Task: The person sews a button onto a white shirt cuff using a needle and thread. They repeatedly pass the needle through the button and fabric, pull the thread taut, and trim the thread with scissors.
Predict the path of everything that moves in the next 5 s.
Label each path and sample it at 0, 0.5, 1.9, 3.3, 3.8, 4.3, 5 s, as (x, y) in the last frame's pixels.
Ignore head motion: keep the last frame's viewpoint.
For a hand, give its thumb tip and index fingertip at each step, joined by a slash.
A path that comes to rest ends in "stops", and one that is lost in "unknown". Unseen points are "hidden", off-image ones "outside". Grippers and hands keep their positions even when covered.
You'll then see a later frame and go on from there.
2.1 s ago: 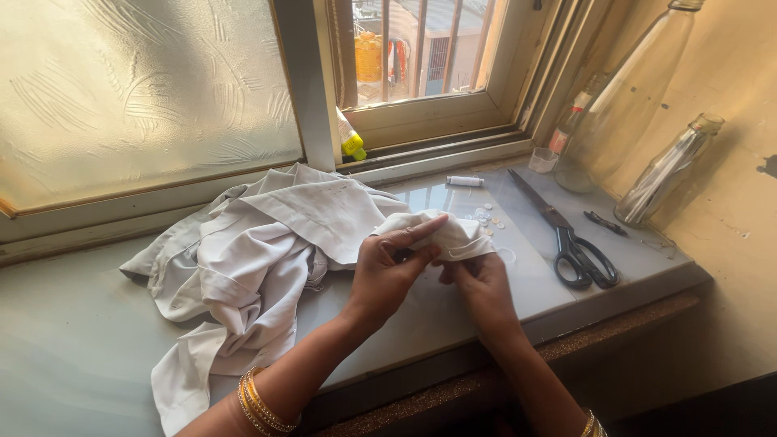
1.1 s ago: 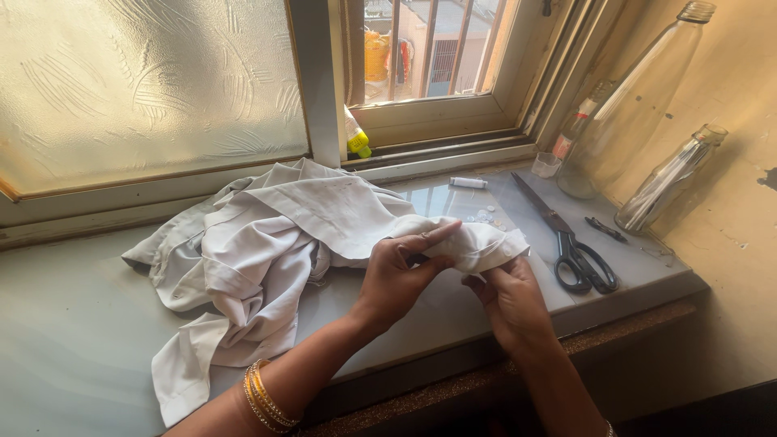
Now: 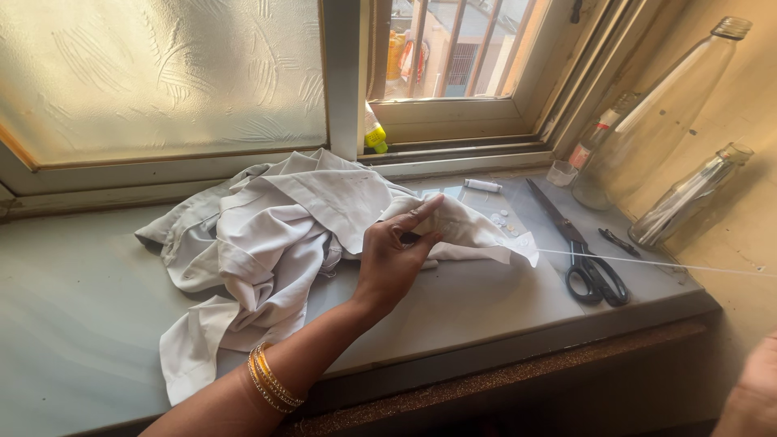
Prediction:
left hand: (443, 237)/(443, 194) (439, 236)/(442, 202) (455, 250)/(462, 228) (457, 252)/(462, 224) (451, 245)/(458, 223) stops

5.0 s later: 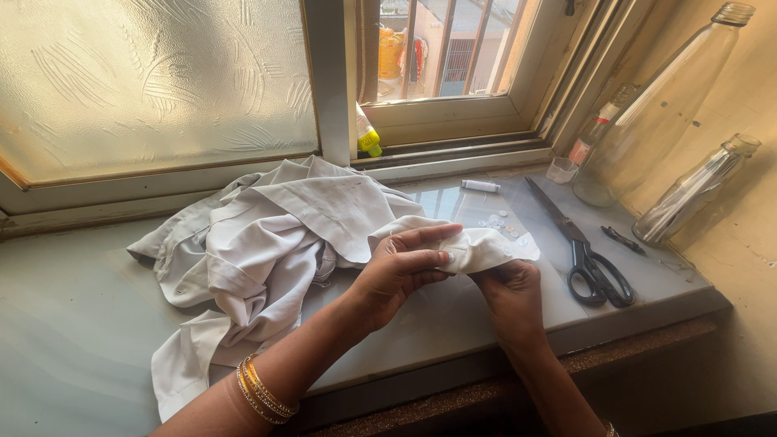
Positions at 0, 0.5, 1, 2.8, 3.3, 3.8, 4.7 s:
needle with white thread: hidden hidden hidden (475, 263) (602, 280) (549, 300) (451, 252)
left hand: (446, 256)/(458, 230) (450, 260)/(462, 236) (450, 261)/(460, 238) (435, 248)/(442, 228) (422, 239)/(430, 219) (439, 250)/(437, 222) (438, 253)/(446, 219)
right hand: (469, 262)/(461, 251) (471, 262)/(464, 251) (465, 261)/(471, 241) (549, 272)/(550, 269) (751, 313)/(759, 312) (612, 275)/(615, 268) (462, 258)/(463, 254)

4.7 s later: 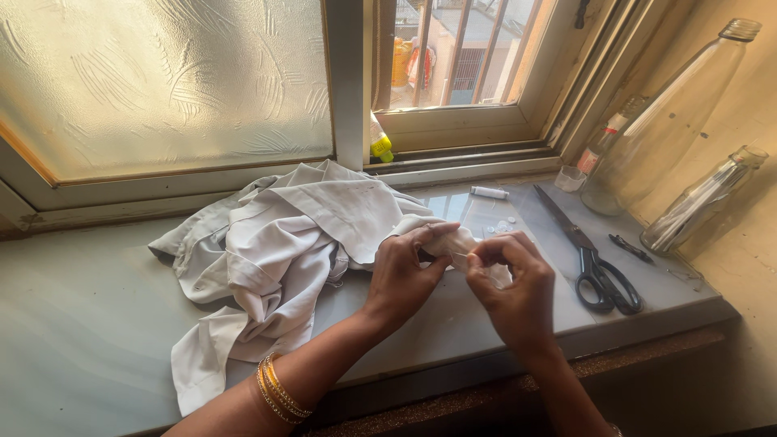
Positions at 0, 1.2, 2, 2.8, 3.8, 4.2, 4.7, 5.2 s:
needle with white thread: (463, 255) hidden hidden (471, 259) hidden hidden hidden (483, 267)
left hand: (450, 255)/(458, 223) (459, 251)/(457, 253) (470, 265)/(461, 262) (463, 263)/(462, 259) (472, 265)/(469, 264) (471, 272)/(466, 276) (462, 252)/(469, 258) (472, 267)/(473, 260)
right hand: (473, 261)/(475, 257) (499, 249)/(489, 253) (497, 247)/(480, 253) (482, 257)/(477, 253) (487, 253)/(486, 247) (488, 254)/(487, 249) (491, 255)/(488, 253) (499, 251)/(484, 257)

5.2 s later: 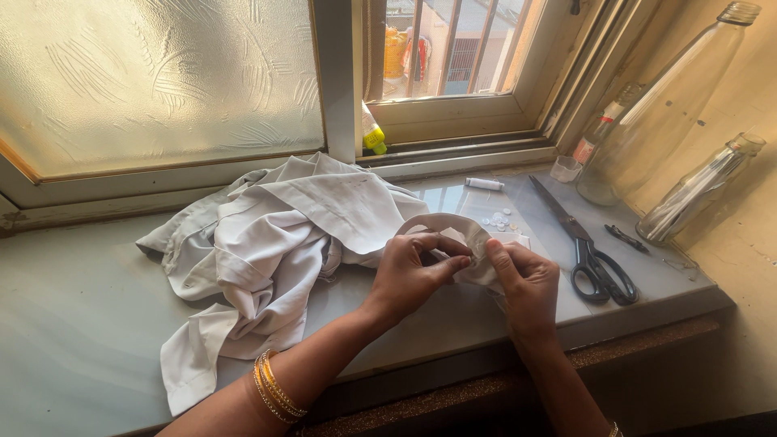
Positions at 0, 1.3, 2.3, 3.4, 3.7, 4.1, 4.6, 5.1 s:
left hand: (467, 261)/(467, 254) (441, 226)/(454, 267) (455, 254)/(457, 246) (463, 263)/(463, 251) (468, 261)/(468, 248) (441, 232)/(444, 243) (462, 258)/(459, 260) (461, 256)/(459, 262)
right hand: (494, 244)/(479, 251) (477, 258)/(478, 247) (471, 261)/(472, 246) (468, 265)/(479, 243) (466, 261)/(488, 233) (494, 249)/(491, 236) (492, 249)/(495, 235) (474, 261)/(478, 259)

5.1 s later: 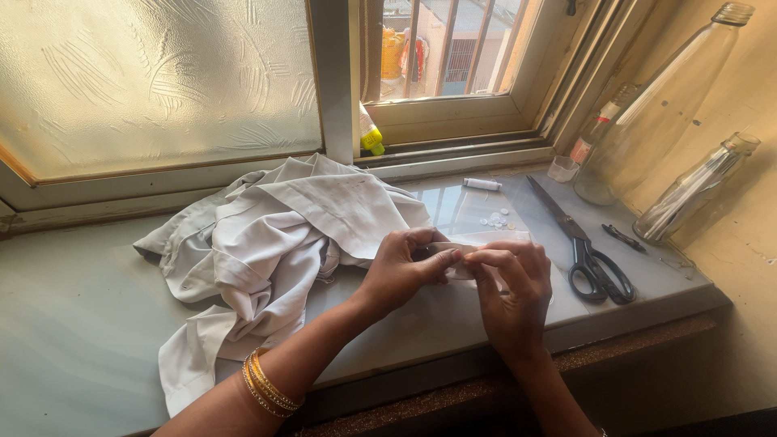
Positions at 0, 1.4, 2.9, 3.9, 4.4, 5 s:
needle with white thread: (463, 260) (453, 251) (463, 251) (473, 242) (466, 246) (513, 232)
left hand: (458, 255)/(456, 261) (441, 234)/(446, 232) (453, 247)/(454, 256) (453, 243)/(452, 250) (459, 258)/(460, 255) (454, 253)/(453, 250)
right hand: (470, 260)/(474, 258) (466, 258)/(464, 246) (463, 258)/(475, 243) (485, 241)/(487, 234) (474, 247)/(475, 246) (578, 205)/(580, 202)

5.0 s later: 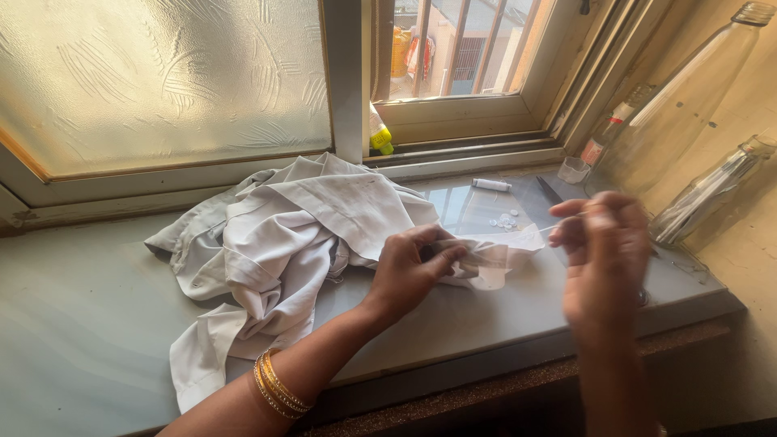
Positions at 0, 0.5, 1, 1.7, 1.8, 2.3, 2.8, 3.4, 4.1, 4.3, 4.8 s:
needle with white thread: (522, 233) (595, 212) (568, 250) (545, 255) stops
large black-handled scissors: (559, 204) (559, 204) (559, 204) (586, 240) (587, 239) (588, 249) (479, 322) (475, 301) (481, 285) (484, 285) (553, 294)
left hand: (462, 253)/(461, 250) (401, 204)/(401, 208) (387, 192)/(385, 191) (412, 209)/(418, 215) (412, 211)/(418, 218) (418, 208)/(425, 214) (418, 212)/(426, 217) (426, 215)/(434, 221) (444, 228)/(451, 228) (445, 230)/(452, 228) (441, 225)/(446, 231)
right hand: (589, 207)/(591, 205) outside/(766, 233) (658, 238)/(659, 233) (595, 289)/(613, 264) (594, 287)/(609, 259) (576, 295)/(602, 246) (476, 400)/(497, 336) (460, 386)/(493, 312) (464, 366)/(495, 299) (469, 362)/(497, 300) (583, 364)/(568, 298)

